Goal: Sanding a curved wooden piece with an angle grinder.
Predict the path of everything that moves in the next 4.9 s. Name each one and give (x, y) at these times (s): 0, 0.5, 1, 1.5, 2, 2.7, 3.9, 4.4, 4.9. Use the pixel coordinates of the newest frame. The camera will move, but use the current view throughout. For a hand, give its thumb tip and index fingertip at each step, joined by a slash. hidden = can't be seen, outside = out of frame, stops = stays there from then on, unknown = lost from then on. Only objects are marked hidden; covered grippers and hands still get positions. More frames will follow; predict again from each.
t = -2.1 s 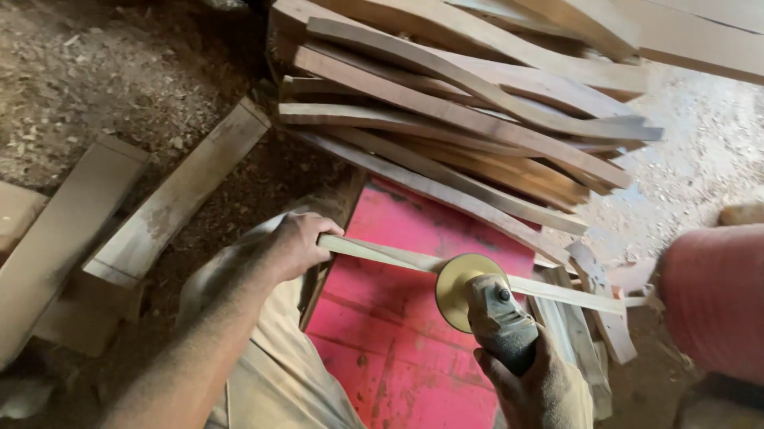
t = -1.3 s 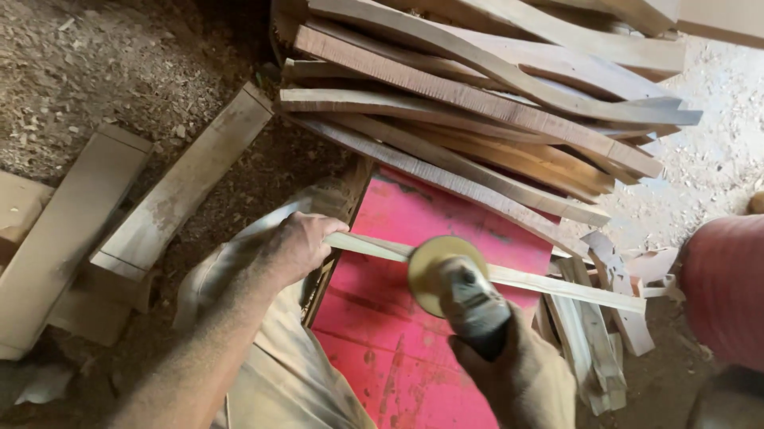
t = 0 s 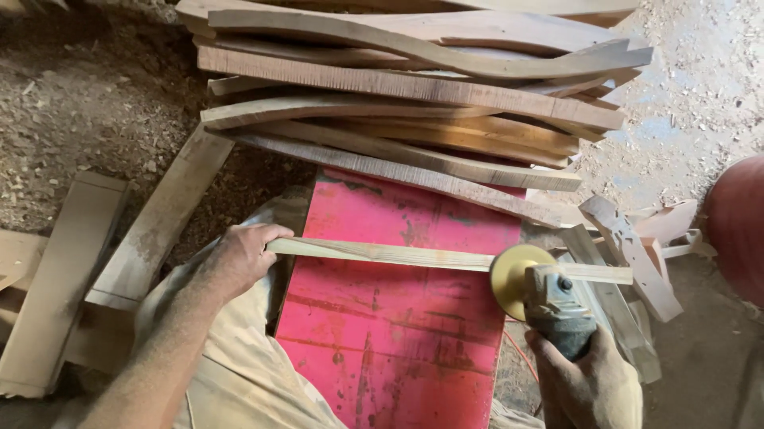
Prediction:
pale curved wooden piece: (449, 259) (475, 260) (445, 262) (444, 259) (434, 262) (433, 266) (421, 263) (429, 262) (398, 260)
angle grinder with yellow sanding disc: (552, 307) (462, 299) (529, 310) (570, 308) (602, 308) (672, 314) (624, 296) (560, 295) (468, 308)
left hand: (271, 254)/(289, 232) (353, 268)/(363, 239) (351, 268)/(364, 243) (355, 266)/(368, 241) (353, 273)/(364, 246) (350, 275)/(362, 246) (344, 271)/(361, 244) (358, 268)/(362, 243) (356, 269)/(364, 242)
right hand: (530, 336)/(573, 329) (445, 335)/(482, 301) (510, 341)/(553, 320) (552, 334)/(591, 325) (584, 335)/(627, 331) (650, 337)/(701, 340) (613, 327)/(654, 313) (544, 321)/(582, 303) (469, 357)/(501, 297)

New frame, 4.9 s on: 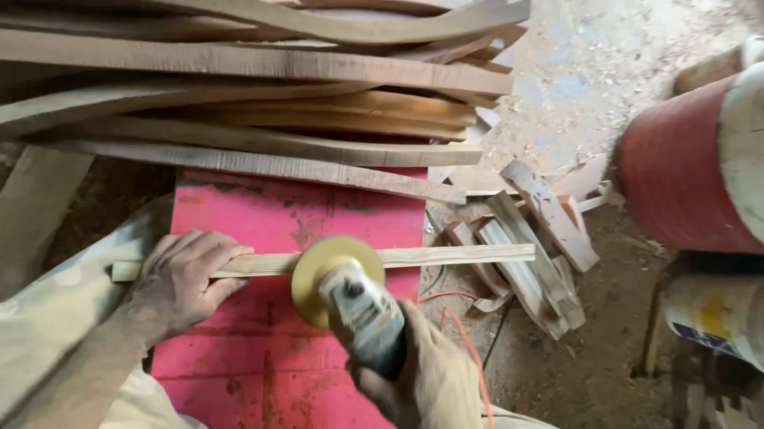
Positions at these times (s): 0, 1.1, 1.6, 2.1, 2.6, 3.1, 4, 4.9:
pale curved wooden piece: (291, 263) (222, 254) (304, 258) (300, 258) (301, 259) (299, 256) (231, 259) (235, 258)
angle grinder with yellow sanding disc: (361, 312) (499, 336) (487, 312) (503, 308) (496, 302) (483, 295) (425, 307) (377, 311)
left hand: (239, 281)/(245, 249) (191, 280)/(201, 231) (292, 276)/(296, 243) (290, 279)/(295, 243) (289, 278)/(295, 242) (289, 277)/(293, 241) (195, 286)/(224, 242) (198, 281)/(226, 243)
right hand: (362, 369)/(398, 294) (476, 374)/(519, 339) (472, 343)/(502, 322) (482, 332)/(510, 323) (480, 327)/(502, 316) (473, 326)/(496, 306) (413, 357)/(446, 312) (378, 356)/(423, 300)

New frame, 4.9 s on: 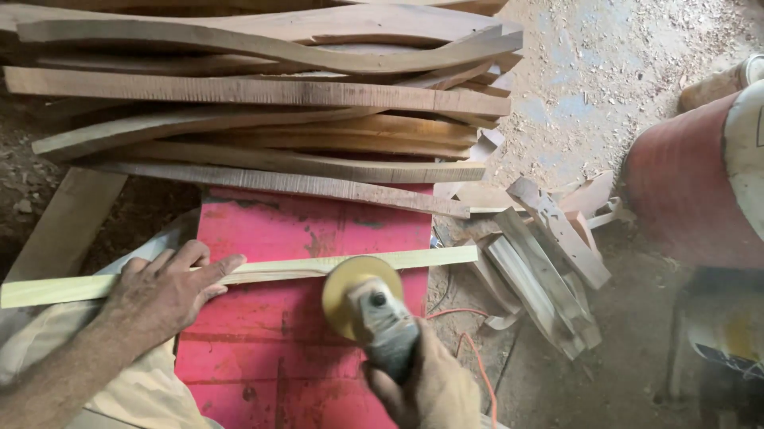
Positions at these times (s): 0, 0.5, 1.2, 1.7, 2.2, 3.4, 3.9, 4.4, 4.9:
pale curved wooden piece: (248, 273) (247, 275) (249, 273) (249, 275) (250, 273) (261, 274) stops
angle grinder with yellow sanding disc: (381, 323) (487, 304) (494, 304) (484, 312) (451, 303) (387, 326) (364, 327) (411, 311) (418, 311)
left hand: (215, 295)/(241, 258) (212, 296)/(240, 261) (213, 295)/(239, 258) (209, 296)/(239, 260) (211, 294)/(237, 259) (177, 296)/(220, 263) (169, 296)/(221, 264) (171, 294)/(221, 262) (175, 292)/(220, 261)
right hand: (382, 366)/(425, 313) (472, 332)/(500, 328) (480, 330)/(500, 325) (464, 346)/(495, 335) (441, 339)/(469, 313) (373, 374)/(418, 317) (349, 376)/(389, 315) (351, 355)/(396, 313) (398, 359)/(407, 324)

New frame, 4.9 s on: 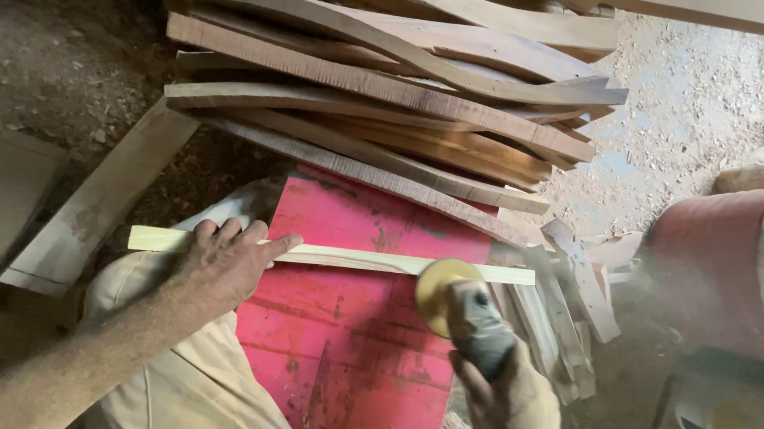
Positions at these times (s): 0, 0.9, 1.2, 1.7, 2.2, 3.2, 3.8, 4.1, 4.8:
pale curved wooden piece: (332, 256) (341, 262) (364, 254) (375, 253) (355, 261) (367, 253) (349, 248) (370, 253) (361, 256)
angle grinder with yellow sanding disc: (475, 322) (527, 344) (490, 322) (374, 289) (272, 263) (341, 274) (410, 294) (445, 299) (515, 320)
left hand: (254, 257)/(298, 236) (264, 269)/(285, 221) (198, 213)/(156, 185) (138, 215)/(200, 197) (83, 233)/(200, 201) (195, 225)/(210, 195) (226, 228)/(207, 209) (224, 230)/(206, 211) (218, 231)/(202, 210)
right hand: (450, 364)/(462, 332) (503, 372)/(537, 362) (461, 363)/(500, 337) (355, 336)/(403, 278) (243, 319)/(304, 247) (314, 315)/(365, 263) (382, 329)/(430, 292) (415, 334)/(468, 300) (488, 344)/(531, 338)

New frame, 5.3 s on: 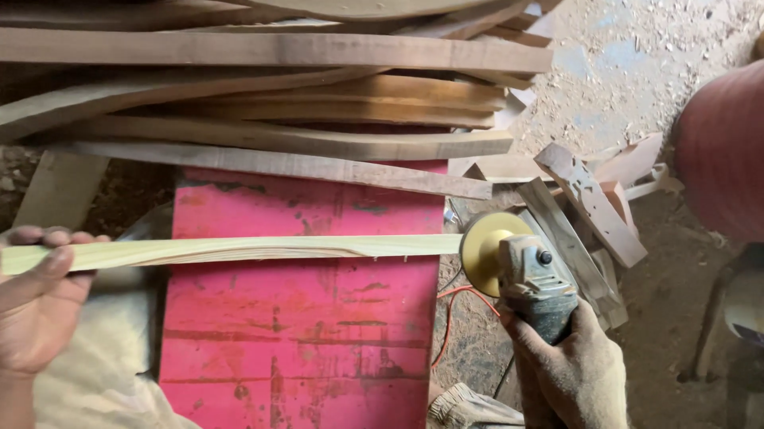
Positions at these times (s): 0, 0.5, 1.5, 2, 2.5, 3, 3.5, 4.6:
pale curved wooden piece: (257, 248) (245, 257) (372, 220) (219, 213) outside outside (32, 230) (218, 212)
angle grinder with yellow sanding disc: (535, 282) (575, 291) (489, 314) (378, 313) (141, 309) (63, 291) (276, 271) (500, 292)
left hand: (64, 261)/(34, 256) (37, 266)/(49, 264) (153, 243)/(153, 204) outside outside outside outside outside
right hand: (510, 318)/(554, 304) (556, 313)/(579, 316) (471, 368)/(498, 324) unknown

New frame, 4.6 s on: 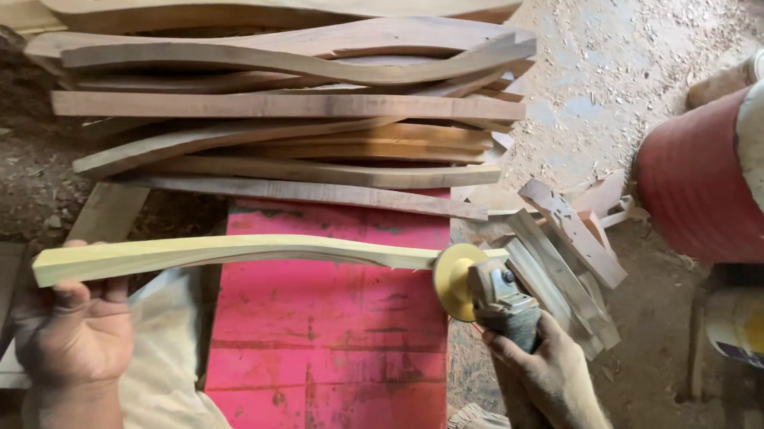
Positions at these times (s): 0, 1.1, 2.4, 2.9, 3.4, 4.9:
pale curved wooden piece: (281, 247) (277, 265) (249, 338) (229, 303) (274, 282) (276, 255)
angle grinder with yellow sanding disc: (499, 303) (559, 313) (298, 339) (369, 323) (453, 296) (574, 301)
left hand: (73, 287)/(59, 272) outside/(19, 256) outside (69, 301)/(17, 265) (73, 295)/(20, 258) outside/(7, 222)
right hand: (492, 335)/(515, 314) (549, 351)/(556, 320) (282, 416)/(327, 322) (349, 379)/(395, 319) (435, 337)/(474, 309) (576, 313)/(576, 287)

